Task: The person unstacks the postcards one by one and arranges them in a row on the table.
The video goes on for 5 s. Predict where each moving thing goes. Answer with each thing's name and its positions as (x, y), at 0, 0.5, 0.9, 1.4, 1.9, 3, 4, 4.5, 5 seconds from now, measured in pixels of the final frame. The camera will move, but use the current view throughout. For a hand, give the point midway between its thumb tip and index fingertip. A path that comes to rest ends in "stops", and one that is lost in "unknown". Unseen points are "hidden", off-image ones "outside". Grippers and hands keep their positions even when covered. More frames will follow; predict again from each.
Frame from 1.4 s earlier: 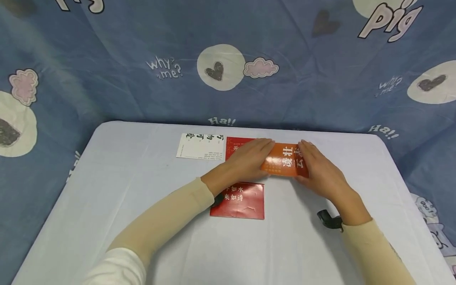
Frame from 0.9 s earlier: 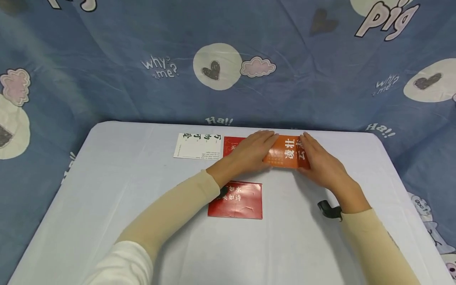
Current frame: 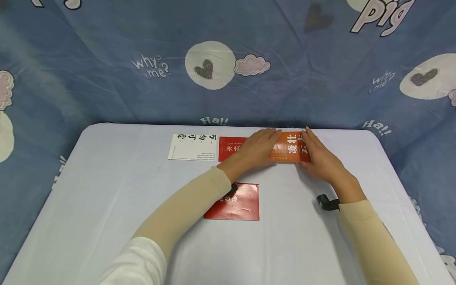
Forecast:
left hand: (272, 146) (271, 147) (271, 148) (271, 151) (274, 149) (226, 169) (210, 201) stops

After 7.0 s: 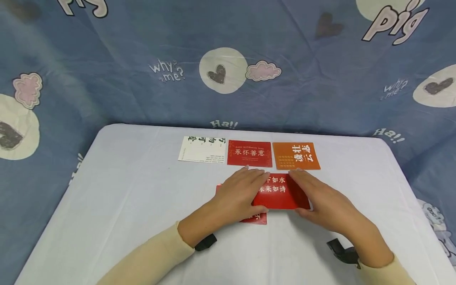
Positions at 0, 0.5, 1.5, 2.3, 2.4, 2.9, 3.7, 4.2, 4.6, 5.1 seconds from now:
red postcard with two horizontal lines of white text: (281, 191) (298, 188) (302, 190) stops
red postcard with bold sideways white text: (251, 218) (251, 218) (251, 218) (251, 218) (251, 218) (251, 218) (251, 218) (239, 205) stops
left hand: (260, 192) (277, 188) (285, 191) (285, 192) (285, 192) (284, 195) (234, 194) (221, 204) stops
right hand: (285, 193) (300, 190) (304, 191) (303, 192) (303, 192) (301, 191) (268, 195) (250, 207) stops

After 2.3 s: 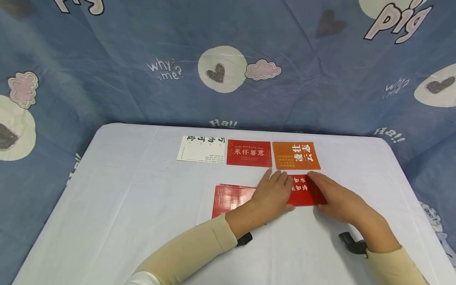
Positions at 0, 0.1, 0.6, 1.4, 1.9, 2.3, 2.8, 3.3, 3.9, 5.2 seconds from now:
red postcard with bold sideways white text: (234, 199) (234, 199) (234, 199) (234, 199) (238, 207) (238, 206) (238, 205) (238, 205) (238, 205) (218, 198)
left hand: (284, 192) (285, 192) (283, 196) (233, 194) (220, 204) (221, 203) (221, 203) (221, 203) (222, 203) (202, 198)
right hand: (303, 192) (303, 192) (301, 191) (268, 195) (249, 208) (249, 208) (249, 208) (249, 207) (250, 206) (232, 199)

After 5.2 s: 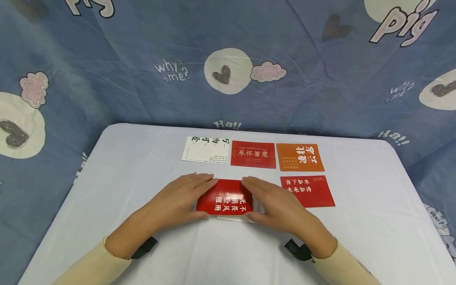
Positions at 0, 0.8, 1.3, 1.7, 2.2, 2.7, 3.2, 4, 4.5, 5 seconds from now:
red postcard with bold sideways white text: (224, 197) (197, 183) (192, 180) (194, 181) (196, 181) (197, 180) (197, 182) (197, 182) (195, 178) (195, 178)
white Good Luck postcard: (235, 219) (235, 219) (235, 219) (235, 219) (235, 219) (235, 219) (235, 219) (235, 219) (235, 219) (242, 203)
left hand: (206, 198) (180, 183) (174, 180) (176, 180) (178, 180) (179, 181) (179, 180) (184, 181) (215, 197) (229, 205)
right hand: (236, 199) (210, 185) (203, 183) (204, 184) (207, 184) (208, 184) (208, 185) (211, 183) (236, 197) (249, 209)

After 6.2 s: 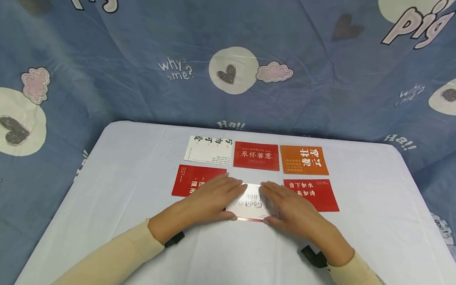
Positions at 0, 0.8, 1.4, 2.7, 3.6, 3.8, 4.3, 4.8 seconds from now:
white Good Luck postcard: (250, 201) (253, 195) (253, 195) (214, 222) (184, 228) stops
glossy red postcard with small lettering: (250, 219) (252, 211) hidden (251, 192) stops
left hand: (234, 202) (236, 195) (236, 192) (197, 215) (171, 224) (170, 223) (171, 223) (169, 218)
right hand: (255, 205) (257, 196) (257, 195) (221, 221) (195, 229) (194, 228) (195, 228) (200, 226)

